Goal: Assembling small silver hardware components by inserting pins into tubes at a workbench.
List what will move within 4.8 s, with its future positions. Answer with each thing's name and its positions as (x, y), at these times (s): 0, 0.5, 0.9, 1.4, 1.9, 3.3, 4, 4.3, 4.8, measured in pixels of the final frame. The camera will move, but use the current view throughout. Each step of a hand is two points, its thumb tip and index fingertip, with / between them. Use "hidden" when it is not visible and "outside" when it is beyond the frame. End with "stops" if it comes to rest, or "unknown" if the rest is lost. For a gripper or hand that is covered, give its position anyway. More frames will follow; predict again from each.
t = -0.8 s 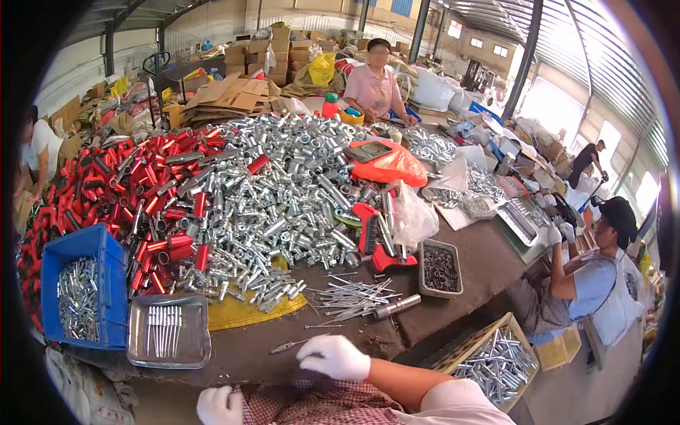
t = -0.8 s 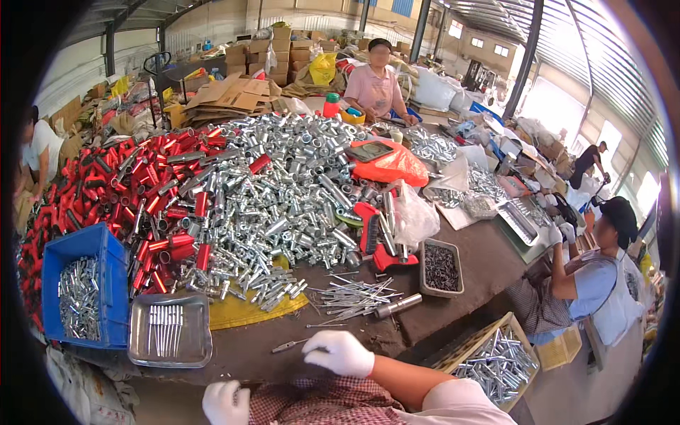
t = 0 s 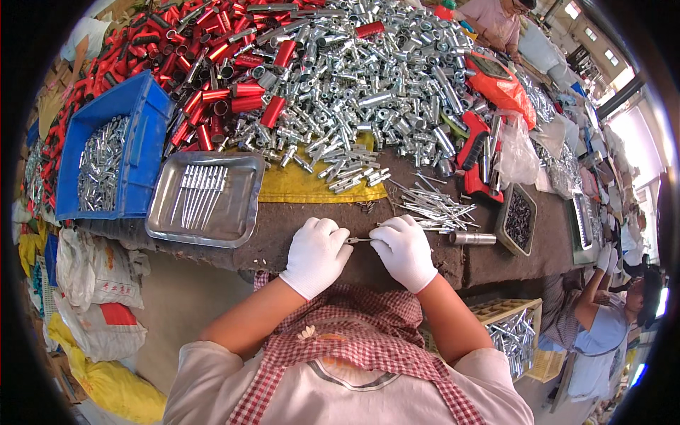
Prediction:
silver tube with inserted pin: (355, 240) (355, 242) (358, 244) (355, 245) (348, 244) (358, 240) (365, 259) (334, 245) (172, 170)
left hand: (347, 248)/(345, 238) (345, 245)/(344, 242) (348, 249)/(347, 246) (346, 248)/(346, 244) (336, 249)/(336, 247) (340, 246)/(341, 234) (350, 248)/(346, 236) (326, 239)/(325, 214) (174, 177)/(174, 182)
right hand: (374, 241)/(375, 236) (365, 243)/(368, 238) (368, 244)/(370, 240) (368, 251)/(367, 242) (348, 253)/(352, 250) (349, 256)/(350, 248) (354, 256)/(357, 252) (333, 277)/(327, 263) (391, 249)/(386, 242)

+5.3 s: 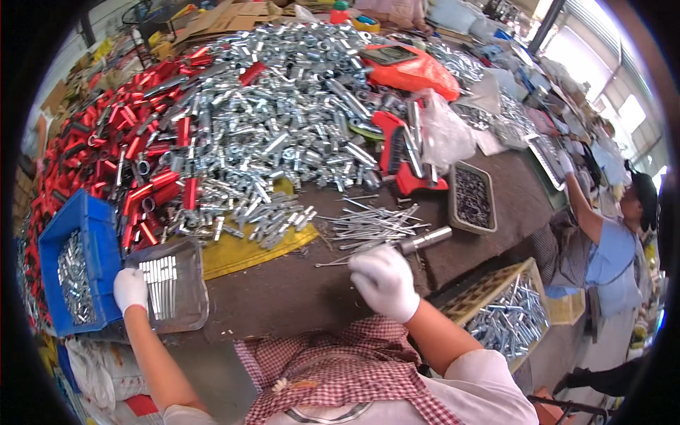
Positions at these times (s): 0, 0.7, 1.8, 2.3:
small silver tube: hidden hidden (293, 291) (307, 295)
left hand: (139, 269)/(136, 275) (280, 244)/(273, 237) (290, 289)/(294, 281) (307, 301)/(304, 291)
right hand: (356, 274)/(355, 263) (380, 221)/(378, 219) (325, 288)/(322, 285) (334, 291)/(331, 290)

